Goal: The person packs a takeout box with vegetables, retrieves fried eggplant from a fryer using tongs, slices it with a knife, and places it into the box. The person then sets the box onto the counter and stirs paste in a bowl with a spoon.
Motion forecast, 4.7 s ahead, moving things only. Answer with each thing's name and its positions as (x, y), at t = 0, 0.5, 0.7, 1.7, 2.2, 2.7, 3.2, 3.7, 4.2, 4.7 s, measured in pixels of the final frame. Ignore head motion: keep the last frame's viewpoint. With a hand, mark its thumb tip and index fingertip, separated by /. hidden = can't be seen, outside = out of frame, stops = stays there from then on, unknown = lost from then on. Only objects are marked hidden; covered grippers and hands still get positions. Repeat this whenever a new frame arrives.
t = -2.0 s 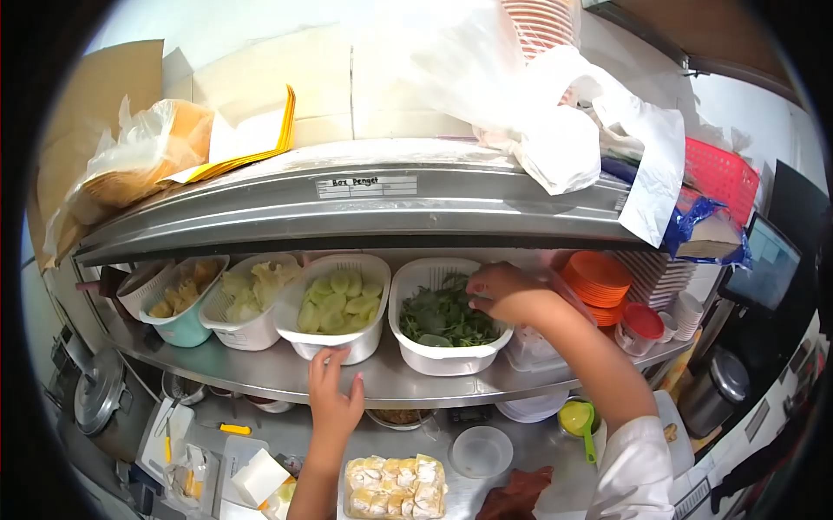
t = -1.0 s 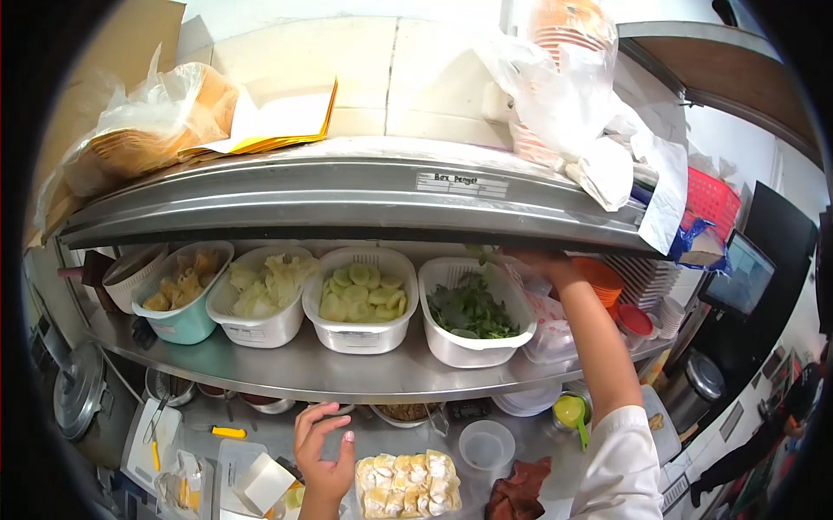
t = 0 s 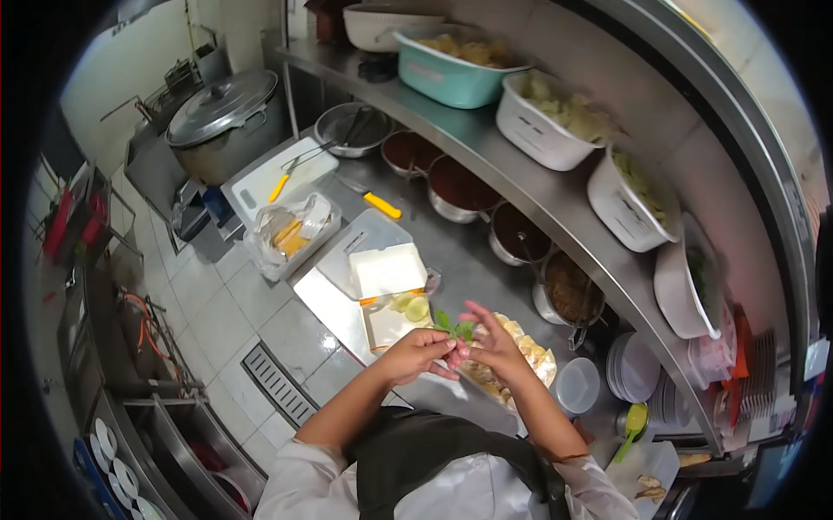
green herb sprig: (454, 326) (417, 294) (412, 290) (426, 336) stops
white and yellow takeout box: (393, 296) (393, 296) (393, 296) (392, 289) (400, 300) (400, 300) (395, 302) (392, 339) (399, 316) (403, 320)
clear tub of yellow-white tempeh pieces: (521, 361) (521, 361) (521, 361) (502, 365) (503, 365) (505, 375) (509, 375) (515, 368) stops
small clear sauce cup: (432, 279) (432, 279) (432, 279) (432, 279) (432, 279) (432, 279) (432, 279) (430, 281) (417, 331) (414, 343)
left hand: (452, 341)/(464, 350) (397, 307)/(398, 291) (394, 294)/(397, 283) (375, 299)/(375, 284) (470, 365)/(465, 349) (480, 342)/(476, 334) (371, 338)/(365, 324) (350, 371)/(349, 360) (361, 348)/(358, 336) (365, 333)/(359, 310)
right hand: (463, 351)/(471, 305) (420, 290)/(422, 287) (416, 284)/(417, 279) (472, 304)/(471, 288) (533, 407)/(532, 407) (509, 457)/(502, 454) (536, 405)/(537, 400) (443, 296)/(438, 270) (399, 338)/(408, 316) (391, 363)/(392, 348)

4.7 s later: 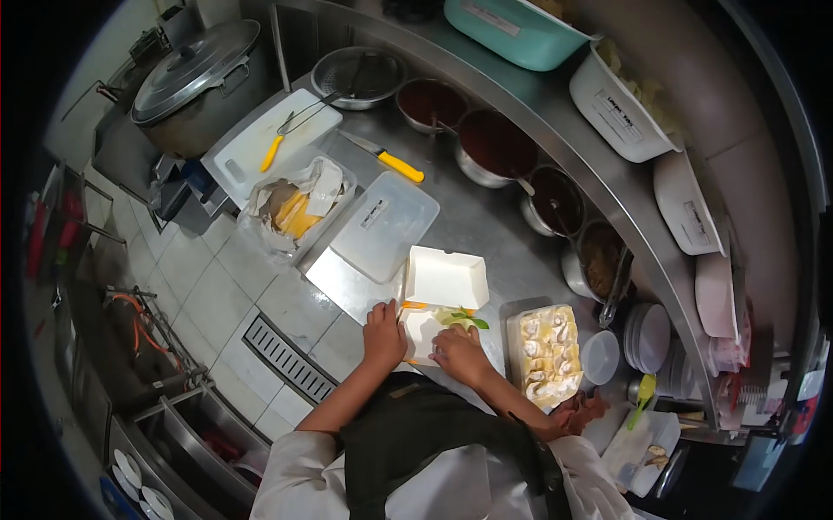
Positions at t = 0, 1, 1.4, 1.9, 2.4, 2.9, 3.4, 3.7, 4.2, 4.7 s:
small clear sauce cup: (456, 333) (448, 350) (448, 350) (448, 350) (448, 350) hidden hidden hidden hidden hidden
translucent plastic lid: (385, 225) (385, 225) (371, 243) (348, 216) (344, 206) (366, 191) (358, 186) (358, 185) (365, 199) (365, 199)
clear container of wrapped yellow tofu: (298, 208) (298, 208) (297, 209) (298, 208) (332, 211) (356, 191) (347, 186) (346, 188) (359, 202) (359, 202)
small yellow-handled knife: (277, 144) (277, 144) (277, 144) (277, 144) (277, 144) (279, 136) (216, 47) outside outside outside
left hand: (402, 327)/(392, 302) (277, 291)/(255, 288) (247, 235)/(238, 221) (251, 228)/(250, 198) (274, 198)/(286, 192) (272, 148)/(262, 139) (199, 41)/(200, 28) outside outside outside
right hand: (437, 361)/(435, 343) (469, 365)/(471, 337) (324, 308)/(329, 282) (285, 251)/(284, 246) (282, 239)/(284, 232) (308, 209)/(318, 203) (324, 185)/(330, 181) (315, 193)/(321, 189) (381, 182)/(390, 179) (439, 172)/(439, 170)

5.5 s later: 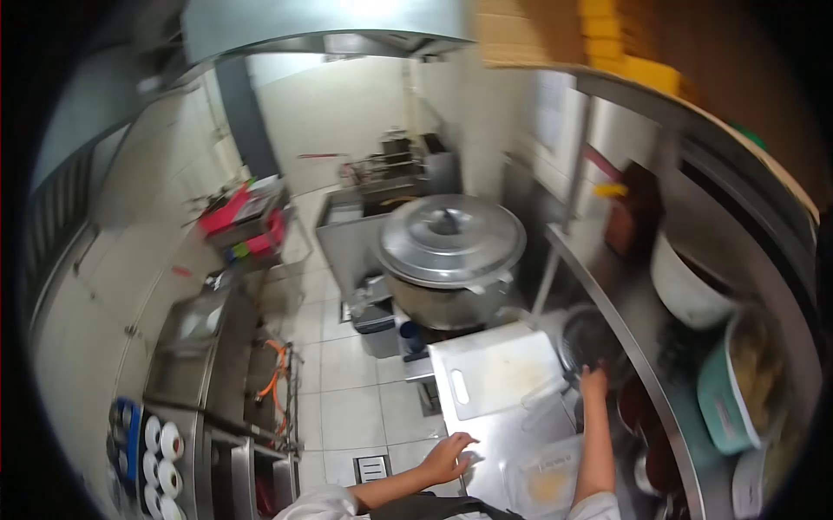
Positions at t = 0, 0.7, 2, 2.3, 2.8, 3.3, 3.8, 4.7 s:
red-handled metal tongs: hidden hidden hidden (337, 148) (384, 188) (387, 189) (373, 181) (357, 187)
long fried eggplant strip: hidden (405, 203) (405, 203) (405, 203) (405, 203) (394, 202) (376, 194) (332, 198)
round metal strainer with wire handle: (588, 343) (410, 283) hidden hidden hidden hidden hidden hidden
left hand: (467, 458)/(476, 442) (286, 425)/(288, 427) (302, 266)/(305, 269) (301, 271)/(303, 273) (301, 268)/(304, 270) (295, 272)/(296, 275) (307, 265)/(309, 267) (301, 270)/(303, 272)
right hand: (588, 366)/(599, 362) (290, 325)/(289, 320) (342, 165)/(344, 164) (333, 147)/(337, 144) (385, 188)/(390, 187) (387, 191)/(390, 190) (372, 183)/(376, 183) (358, 187)/(359, 191)

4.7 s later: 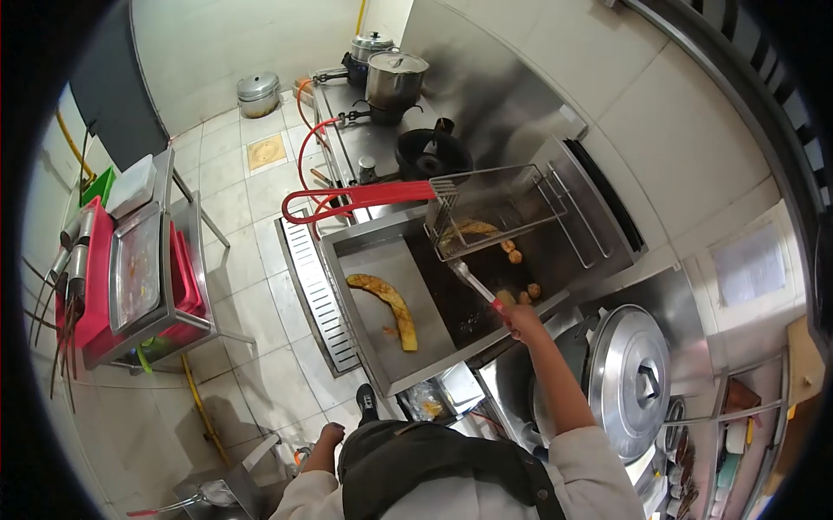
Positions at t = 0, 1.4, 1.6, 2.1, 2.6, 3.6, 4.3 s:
red-handled metal tongs: (483, 291) (475, 321) (466, 317) (431, 366) (429, 338) (422, 321) (450, 323)
long fried eggplant strip: (469, 230) (431, 294) (420, 285) (382, 315) (379, 322) stops
right hand: (497, 305)/(500, 314) (507, 343)/(506, 353) (502, 342)/(498, 350) (471, 386)/(469, 392) (456, 364)/(460, 360) (450, 353)/(455, 338) (484, 361)/(481, 361)

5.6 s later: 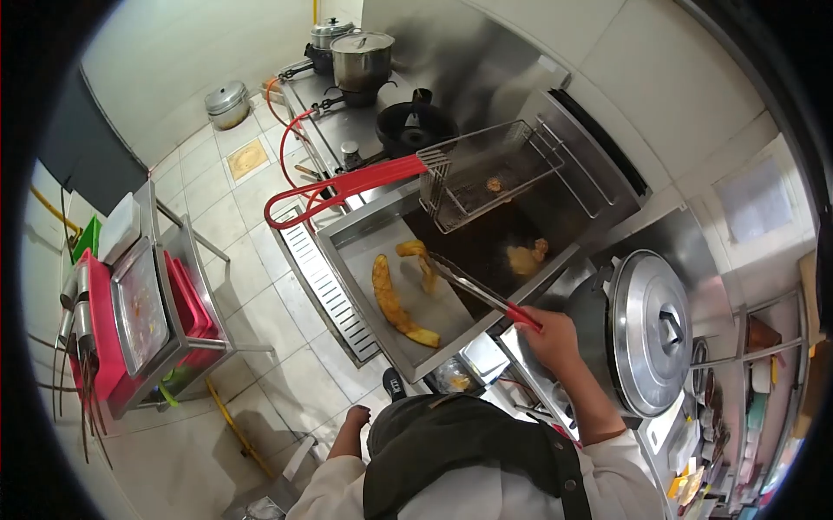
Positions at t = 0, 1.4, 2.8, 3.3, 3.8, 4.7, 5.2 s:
red-handled metal tongs: (482, 291) (474, 291) (748, 458) (728, 481) (713, 423) (697, 437) (690, 454)
long fried eggplant strip: (422, 260) (403, 252) (735, 421) (710, 470) (677, 418) (664, 412) (664, 412)
left hand: (372, 413)/(372, 410) (370, 409)/(372, 407) (507, 430)/(503, 430) (597, 464)/(591, 463) (617, 457)/(610, 456) (691, 459)/(685, 457) (687, 465)/(686, 463)
right hand: (519, 327)/(522, 310) (499, 314)/(509, 307) (754, 494)/(761, 482) (732, 495)/(734, 490) (720, 431)/(721, 425) (692, 463)/(687, 458) (692, 457)/(697, 450)

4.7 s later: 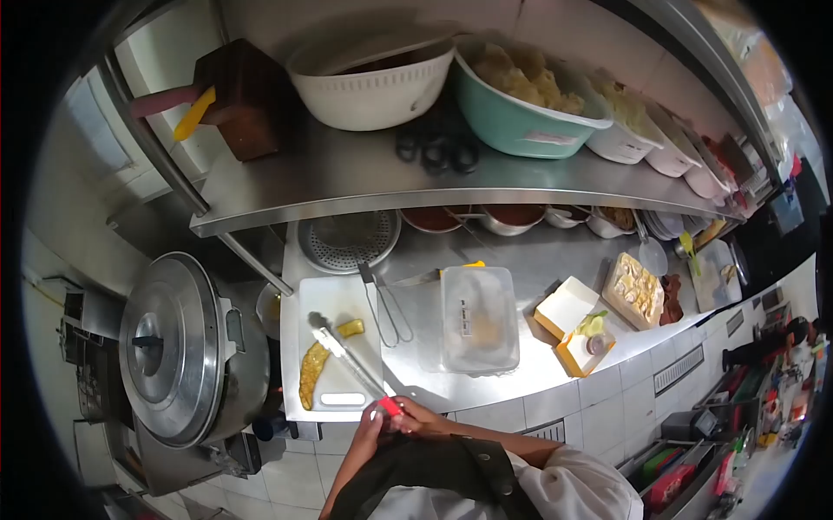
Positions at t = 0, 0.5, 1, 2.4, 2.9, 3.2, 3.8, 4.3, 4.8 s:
translucent plastic lid: (479, 317) (488, 310) (510, 288) stops
clear container of wrapped yellow tofu: (480, 326) (489, 319) (510, 297) stops
large yellow-handled knife: (442, 272) (442, 272) (441, 265) (324, 366) (328, 366) (343, 373) (349, 375) (361, 382) (391, 341)
red-handled metal tongs: (354, 364) (348, 417) (314, 428) (259, 414) (305, 419) (322, 401) (315, 408) (314, 408) (296, 419)
left hand: (380, 413)/(381, 406) (388, 426)/(381, 423) (360, 449)/(349, 446) (295, 450)/(287, 442) (321, 455)/(312, 440) (346, 436)/(325, 413) (342, 435)/(331, 412) (340, 439)/(328, 415) (339, 450)/(327, 440)
right hand: (395, 417)/(385, 408) (457, 360)/(452, 342) (447, 263)/(449, 261) (339, 390)/(347, 382) (340, 385)/(348, 374) (356, 394)/(364, 381) (362, 393)/(366, 378) (381, 402)/(388, 392) (398, 375)/(397, 354)

